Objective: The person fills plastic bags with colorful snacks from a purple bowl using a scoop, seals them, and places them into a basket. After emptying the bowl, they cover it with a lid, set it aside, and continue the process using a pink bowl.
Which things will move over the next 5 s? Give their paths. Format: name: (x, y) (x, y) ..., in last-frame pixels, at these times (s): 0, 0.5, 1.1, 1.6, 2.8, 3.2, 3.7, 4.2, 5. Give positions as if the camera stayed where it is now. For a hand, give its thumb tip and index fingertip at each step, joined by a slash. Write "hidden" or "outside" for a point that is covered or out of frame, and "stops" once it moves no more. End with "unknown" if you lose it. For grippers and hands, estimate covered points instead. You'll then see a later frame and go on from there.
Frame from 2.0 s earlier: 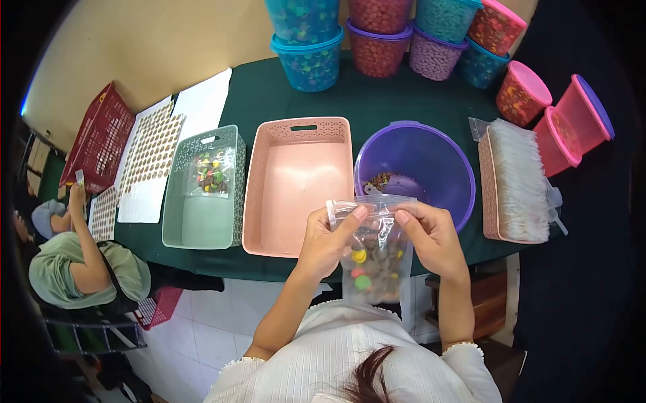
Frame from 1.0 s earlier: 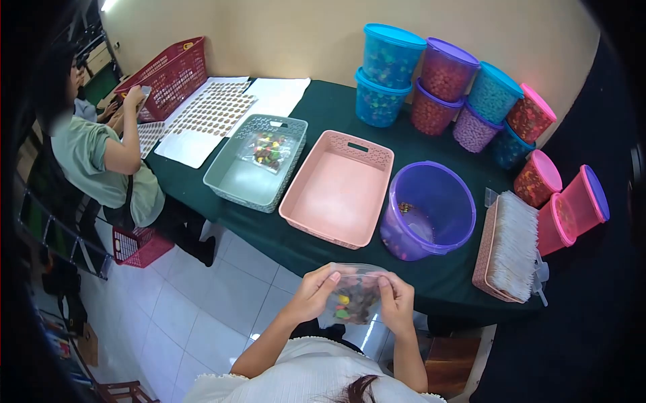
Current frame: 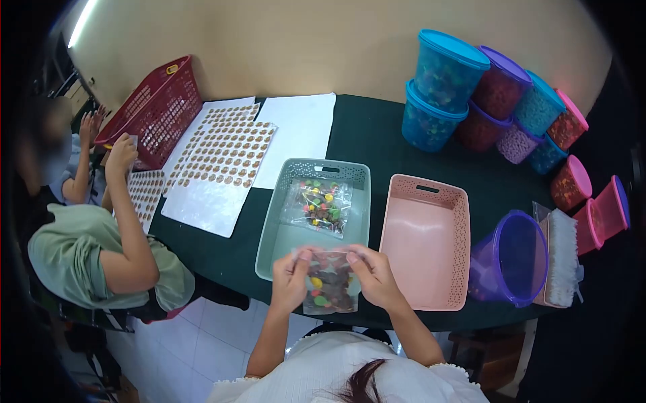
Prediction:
clear zip bag filled with snacks: (329, 281) (294, 231) (322, 228) stops
purple plastic bowl: (510, 259) (510, 259) (510, 259) (514, 259) (530, 253) (534, 250) (536, 250) (534, 258) (547, 244)
round purple lid: (622, 200) (622, 200) (622, 200) (622, 200) (622, 200) (621, 197) (624, 183) (534, 248) (527, 242)
translucent plastic scoop: (493, 275) (493, 275) (493, 275) (485, 263) (579, 284) stops
left hand: (309, 255)/(324, 253) (273, 204)/(277, 193) (445, 258)/(441, 224) (523, 263)/(516, 240) (531, 245)/(526, 229) (532, 243)/(525, 227) (522, 235)/(518, 222) (518, 242)/(511, 236) (548, 288)/(544, 279)
right hand: (347, 257)/(337, 257) (387, 269)/(383, 257) (528, 275)/(528, 271) (498, 276)/(494, 273) (598, 268)/(606, 266) (628, 207)/(630, 203) (626, 209)/(626, 207) (555, 285)/(556, 281) (565, 238)/(563, 230)

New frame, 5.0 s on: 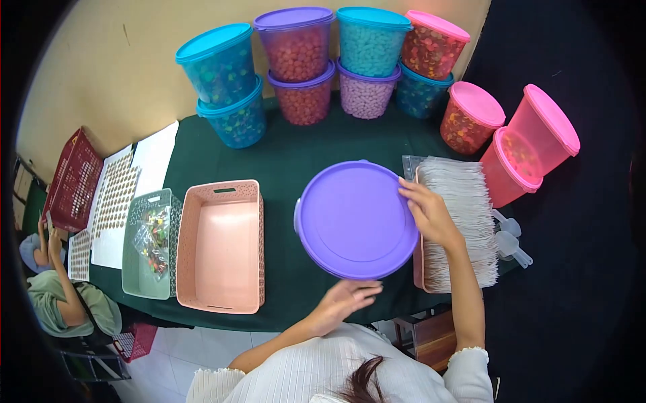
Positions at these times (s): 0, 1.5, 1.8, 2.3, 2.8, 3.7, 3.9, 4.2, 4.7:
purple plastic bowl: (355, 226) (369, 231) (368, 224) (281, 175) (276, 173) (283, 108) (354, 98) (432, 91) (456, 130)
round purple lid: (358, 220) (369, 225) (336, 211) (229, 187) (228, 177) (281, 106) (365, 86) (450, 88) (466, 109)
pink bowl of colorful snacks: (467, 125) (467, 125) (467, 123) (467, 124) (424, 125) (331, 185) stops
round pink lid: (476, 104) (476, 104) (479, 103) (477, 105) (430, 102) (336, 193) stops
left hand: (361, 294)/(370, 276) (313, 216)/(307, 200) (291, 253)/(308, 234) (234, 254)/(238, 226) (224, 249)/(230, 220) (253, 207)/(252, 173) (321, 187)/(291, 140) (280, 198)/(256, 165) (262, 226)/(249, 209)
right hand: (412, 204)/(402, 193) (438, 146)/(435, 160) (473, 113)/(469, 126) (476, 111)/(466, 126) (435, 124)/(425, 124) (381, 178)/(389, 114) (417, 149)/(414, 126) (462, 142)/(457, 130) (466, 125)/(465, 131)

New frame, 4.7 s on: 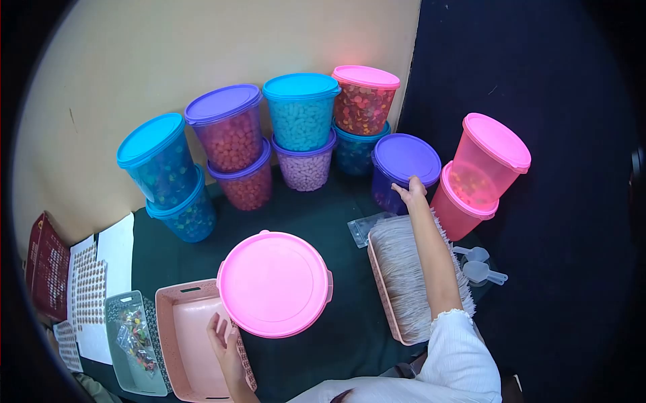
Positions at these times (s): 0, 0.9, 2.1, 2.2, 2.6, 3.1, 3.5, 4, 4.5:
pink bowl of colorful snacks: (277, 288) (294, 317) (307, 381) (306, 351) (304, 351) (310, 350) (313, 352) (308, 350) (304, 350)
round pink lid: (274, 284) (274, 284) (322, 358) (375, 234) (527, 114) (503, 143) stops
left hand: (234, 331)/(217, 316) (288, 375)/(291, 359) (286, 398)/(291, 377) (288, 396)/(292, 374) (287, 399)/(282, 376) (292, 402)/(294, 386) outside/(302, 389) (294, 402)/(292, 386) (294, 402)/(301, 401)
right hand: (409, 176)/(410, 180) (402, 296)/(394, 284) (315, 332)/(332, 296) (477, 224)/(490, 216) (546, 150)/(541, 155) (537, 156)/(527, 162) (461, 260)/(461, 258) (437, 287)/(435, 282) (483, 234)/(477, 231)

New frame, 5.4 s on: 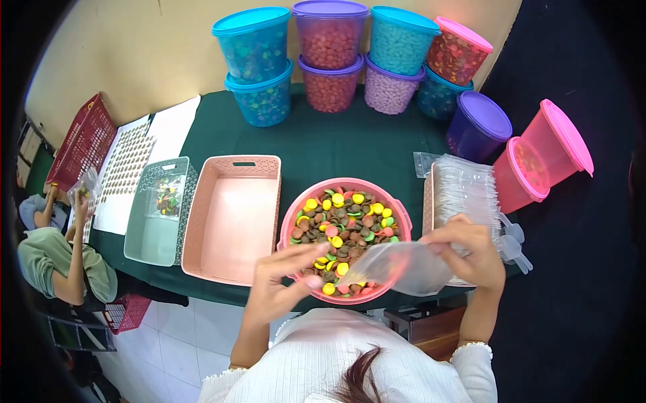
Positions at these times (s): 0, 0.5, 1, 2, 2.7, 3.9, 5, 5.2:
translucent plastic scoop: (514, 252) (514, 252) (514, 252) (514, 252) (514, 252) (512, 249) (419, 226) (403, 227)
empty clear zip bag: (402, 268) (272, 206) (249, 230) (262, 220) (270, 233) (214, 217) (236, 239) (237, 241)
left hand: (320, 275)/(323, 250) (241, 254)/(239, 250) (266, 292)/(252, 284) (231, 205)/(215, 186) (210, 216)/(216, 225) (222, 230)/(189, 178) (251, 266)/(227, 206) (255, 270)/(236, 211)
right hand: (439, 243)/(431, 236) (302, 257)/(311, 237) (259, 291)/(271, 267) (293, 260)/(288, 246) (330, 245)/(322, 219) (519, 265)/(522, 255) (417, 230)/(432, 213) (389, 231)/(402, 219)

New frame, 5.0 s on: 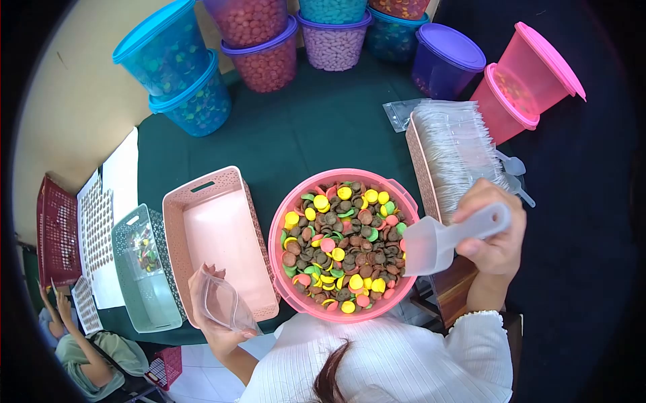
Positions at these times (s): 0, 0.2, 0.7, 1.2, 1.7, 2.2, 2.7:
translucent plastic scoop: (446, 240) (421, 236) (432, 248) (425, 236) (411, 224) (373, 234) (382, 231)
empty clear zip bag: (226, 305) (228, 308) (246, 306) (270, 312) (277, 312) (287, 310) (264, 311)
left hand: (257, 333)/(199, 265) (263, 334)/(211, 270) (273, 332)/(237, 271) (304, 349)/(255, 277) (318, 348)/(257, 277) (329, 339)/(266, 277) (314, 340)/(237, 276)
right hand: (447, 249)/(459, 217) (405, 249)/(417, 226) (432, 257)/(437, 246) (461, 236)/(456, 230) (442, 217)/(440, 211) (400, 227)/(400, 215) (331, 294)/(306, 282)

